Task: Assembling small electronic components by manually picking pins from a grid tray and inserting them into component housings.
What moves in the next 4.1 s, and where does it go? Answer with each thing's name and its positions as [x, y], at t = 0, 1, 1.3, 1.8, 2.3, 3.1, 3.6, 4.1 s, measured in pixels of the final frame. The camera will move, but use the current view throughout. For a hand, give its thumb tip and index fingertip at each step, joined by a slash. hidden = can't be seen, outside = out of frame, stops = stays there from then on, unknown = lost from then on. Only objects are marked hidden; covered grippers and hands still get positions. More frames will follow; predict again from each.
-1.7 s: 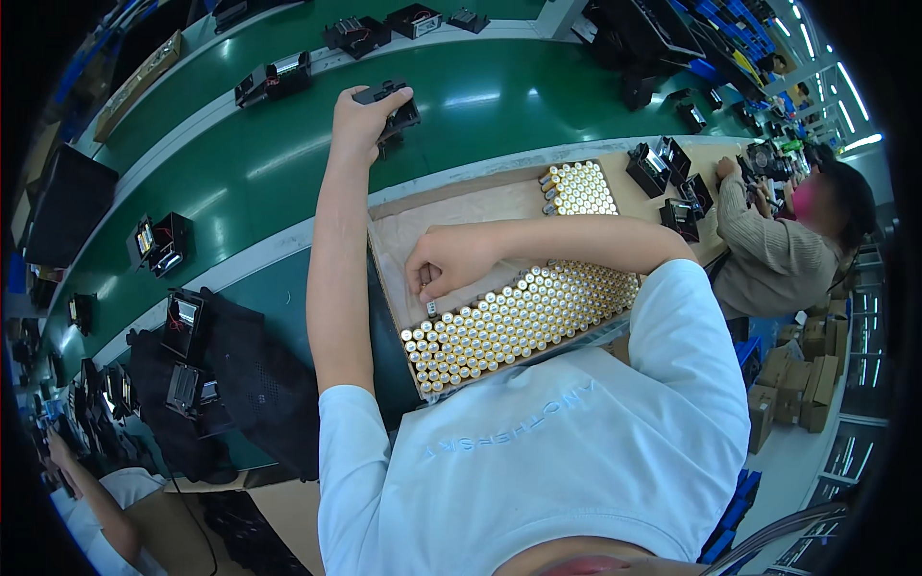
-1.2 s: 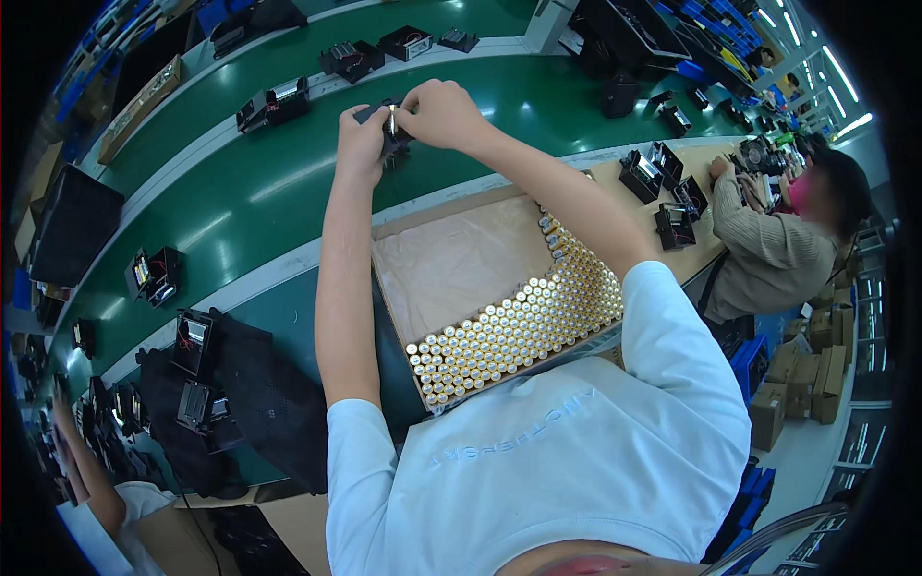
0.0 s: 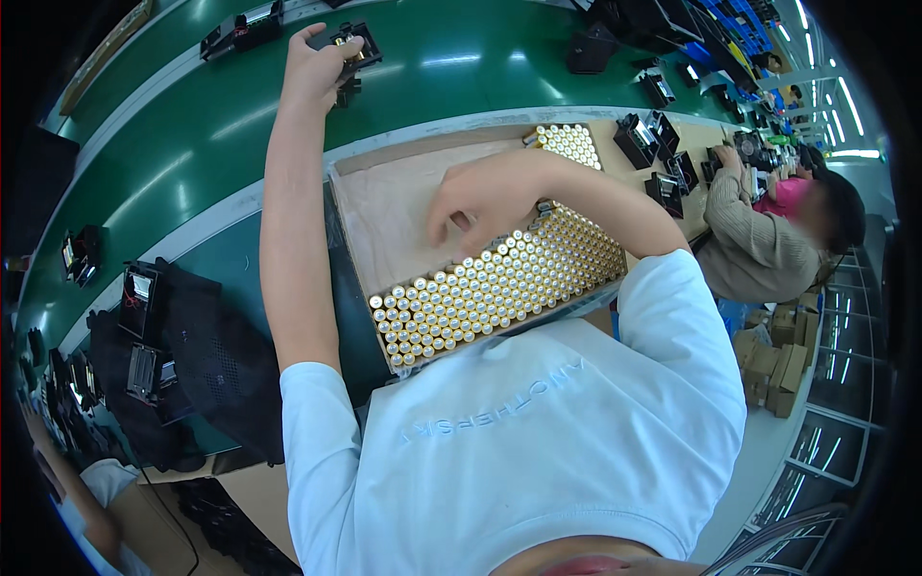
black plastic housing with battery holder: [354, 53] [355, 47] [323, 47] [254, 89] [97, 236] stops
black plastic housing with battery holder: [591, 50] [591, 50] [591, 50] [498, 35] [451, 47] [482, 73] [454, 67] [448, 41]
gold and silver battery: [346, 45] [326, 55] [320, 59] hidden hidden hidden hidden hidden
bunch of gold and silver batteries: hidden hidden hidden hidden hidden [509, 247] [494, 225] [417, 52]
left hand: [361, 47]/[325, 32] [356, 50]/[337, 30] [308, 47]/[288, 33] [294, 54]/[279, 30] [387, 49]/[381, 22] [390, 49]/[374, 32] [383, 47]/[373, 33] [393, 43]/[383, 34]
right hand: [455, 239]/[436, 235] [364, 43]/[366, 35] [420, 27]/outside [504, 55]/[497, 29] [422, 92]/[422, 89] [513, 263]/[490, 251] [502, 223]/[493, 217] [412, 41]/[417, 53]

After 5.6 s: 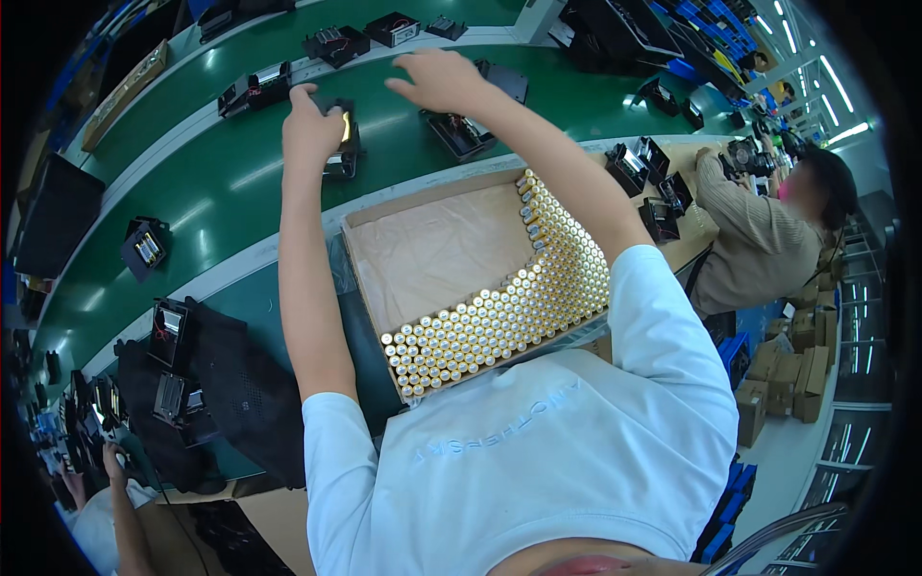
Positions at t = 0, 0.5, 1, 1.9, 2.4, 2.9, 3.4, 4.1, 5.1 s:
black plastic housing with battery holder: [340, 138] [184, 219] stops
black plastic housing with battery holder: [461, 130] [392, 133] [359, 131] [332, 132] [320, 128] [320, 126] [307, 138] [263, 149] [193, 198]
bunch of gold and silver batteries: hidden hidden [482, 285] [516, 267] [507, 263] [481, 246] [311, 123] [268, 129] [205, 177]
left hand: [344, 116]/[323, 89] [378, 121]/[381, 90] [349, 108]/[337, 98] [325, 106]/[309, 106] [313, 111]/[291, 106] [316, 113]/[301, 97] [291, 102]/[312, 104] [260, 120]/[255, 122] [206, 181]/[179, 180]
right hand: [397, 80]/[401, 69] [407, 127]/[396, 125] [484, 288]/[473, 289] [524, 276]/[513, 277] [519, 265]/[504, 264] [489, 237]/[479, 239] [319, 114]/[313, 115] [278, 128]/[286, 122] [212, 162]/[217, 149]

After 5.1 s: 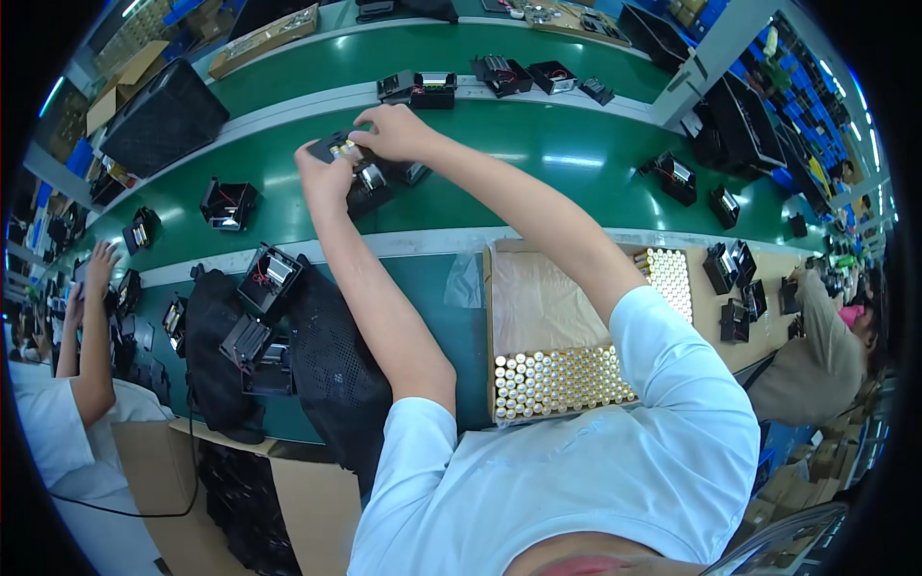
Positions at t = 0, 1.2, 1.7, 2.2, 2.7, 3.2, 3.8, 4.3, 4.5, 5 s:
black plastic housing with battery holder: [346, 164] [391, 182] stops
black plastic housing with battery holder: [405, 173] [405, 173] [424, 189] [414, 192] [431, 161] [449, 159] [427, 153] [405, 149] [390, 153] [380, 157]
bunch of gold and silver batteries: hidden hidden hidden hidden [642, 329] [516, 155] [442, 144] [410, 128] [396, 129] [391, 141]
left hand: [345, 154]/[316, 142] [498, 139]/[492, 122] [472, 157]/[439, 147] [467, 162]/[459, 153] [454, 135]/[448, 128] [456, 113]/[454, 119] [415, 120]/[395, 122] [405, 138]/[376, 122] [394, 144]/[361, 125] [374, 131]/[336, 123]
right hand: [356, 139]/[362, 129] [637, 276]/[626, 273] [639, 341]/[631, 338] [639, 351]/[627, 344] [638, 340]/[632, 330] [466, 135]/[480, 139] [446, 153]/[440, 146] [389, 116]/[398, 110] [385, 124]/[412, 136] [494, 132]/[497, 143]

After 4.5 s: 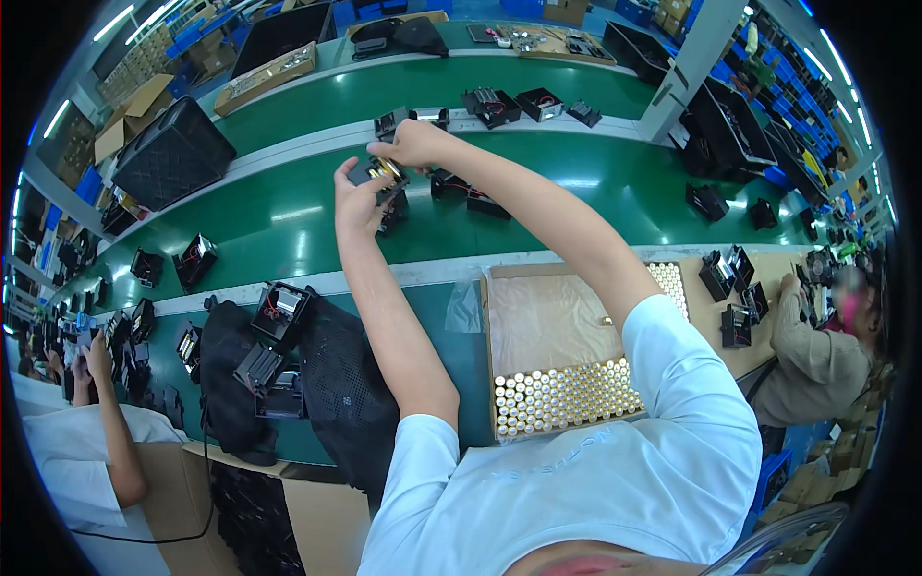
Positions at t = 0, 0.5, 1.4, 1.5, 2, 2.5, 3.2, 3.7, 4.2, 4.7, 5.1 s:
black plastic housing with battery holder: [386, 187] [322, 204] [206, 246] stops
black plastic housing with battery holder: [475, 194] [475, 194] [466, 199] [458, 196] [480, 180] [545, 193] [531, 184] [511, 182] [483, 175] [465, 168] [452, 179]
bunch of gold and silver batteries: [386, 168] [381, 181] [369, 211] [369, 211] [369, 211] [369, 211] hidden hidden hidden hidden hidden
bunch of gold and silver batteries: hidden hidden [627, 301] [630, 297] [611, 207] [565, 178] [557, 184] [520, 169] [490, 165] [457, 160] [444, 171]
left hand: [389, 179]/[358, 161] [370, 167]/[334, 160] [400, 206]/[402, 186] [395, 204]/[394, 184] [429, 163]/[418, 146] [499, 151]/[496, 154] [503, 150]/[491, 148] [482, 145]/[476, 147] [463, 153]/[438, 146] [462, 166]/[431, 145] [429, 172]/[406, 151]
right hand: [380, 160]/[406, 170] [481, 162]/[485, 172] [612, 294]/[607, 291] [617, 297]/[613, 295] [553, 209]/[561, 220] [510, 169]/[517, 178] [513, 172]/[524, 182] [494, 161]/[497, 170] [481, 157]/[481, 153] [455, 153]/[474, 164] [491, 191]/[502, 179]

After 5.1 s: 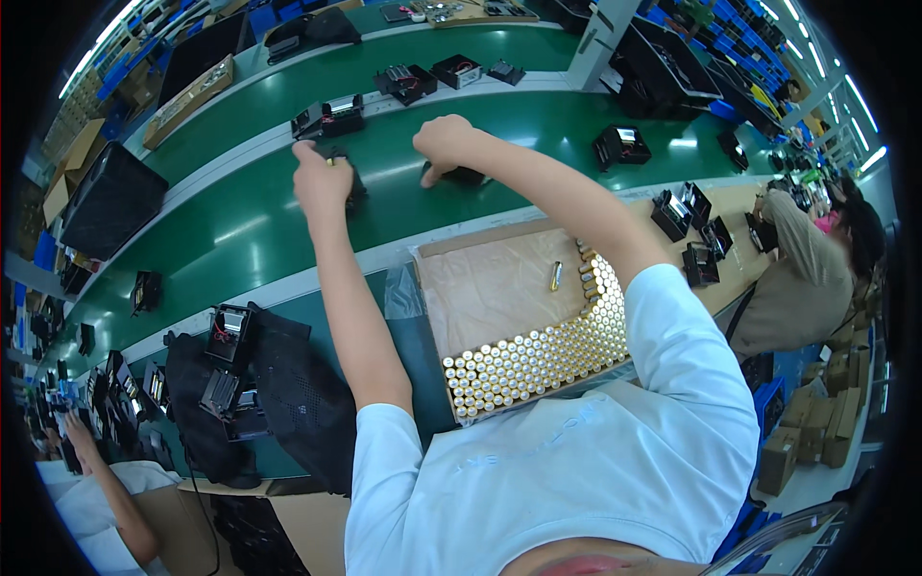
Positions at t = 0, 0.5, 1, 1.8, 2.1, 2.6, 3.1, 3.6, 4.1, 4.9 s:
black plastic housing with battery holder: [343, 174] [261, 223] stops
black plastic housing with battery holder: [458, 173] [453, 150] [455, 168] [445, 166] [437, 162] [428, 164] [430, 159] [431, 155] [397, 158] [336, 190]
bunch of gold and silver batteries: [342, 165] [319, 190] [319, 190] [319, 190] [319, 190] hidden hidden hidden hidden hidden
gold and silver battery: [555, 275] [555, 275] [553, 284] [431, 149] [427, 145] [406, 150] [387, 146] [387, 153] [385, 158] hidden
bunch of gold and silver batteries: hidden hidden hidden hidden hidden hidden [598, 294] [587, 286] [422, 145] [479, 156]
left hand: [347, 163]/[321, 147] [410, 149]/[398, 120] [431, 150]/[423, 142] [422, 137]/[413, 132] [417, 137]/[394, 133] [410, 137]/[373, 134] [396, 141]/[364, 132] [398, 151]/[367, 137] [377, 134]/[369, 138] [321, 184]/[296, 169]
right hand: [414, 169]/[424, 155] [434, 145]/[429, 123] [554, 274]/[556, 265] [443, 141]/[443, 139] [446, 144]/[436, 140] [537, 219]/[513, 214] [608, 290]/[597, 288] [598, 293]/[594, 285] [411, 129]/[432, 135] [450, 137]/[464, 160]

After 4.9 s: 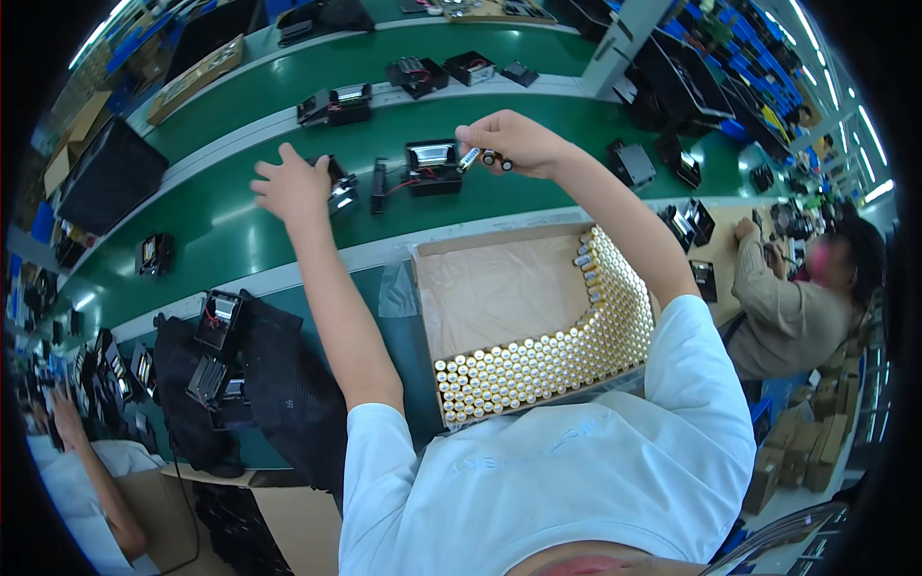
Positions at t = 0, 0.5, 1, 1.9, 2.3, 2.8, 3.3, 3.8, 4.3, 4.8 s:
black plastic housing with battery holder: [336, 184] [226, 225] stops
black plastic housing with battery holder: [424, 168] [415, 173] [460, 157] [429, 159] [434, 154] [416, 142] [378, 184] stops
black plastic housing with battery holder: [631, 163] [631, 163] [631, 163] [631, 163] [631, 163] [631, 163] [513, 178] [511, 156] [537, 176] [556, 162]
bunch of gold and silver batteries: [484, 158] [516, 165] [457, 145] [424, 136] [432, 147] [414, 137] hidden hidden hidden hidden
left hand: [321, 175]/[296, 158] [388, 171]/[378, 168] [442, 146]/[436, 129] [415, 126]/[397, 124] [436, 138]/[409, 124] [418, 138]/[391, 119] [368, 135]/[353, 119] [445, 140]/[433, 125] [454, 144]/[445, 130] [454, 153]/[451, 140]
right hand: [456, 137]/[468, 161] [496, 141]/[508, 164] [442, 127]/[458, 124] [437, 141]/[437, 133] [415, 109]/[414, 101] [415, 123]/[414, 119] [471, 174]/[481, 155] [465, 147]/[459, 127] [579, 289]/[582, 277] [564, 287]/[577, 274]

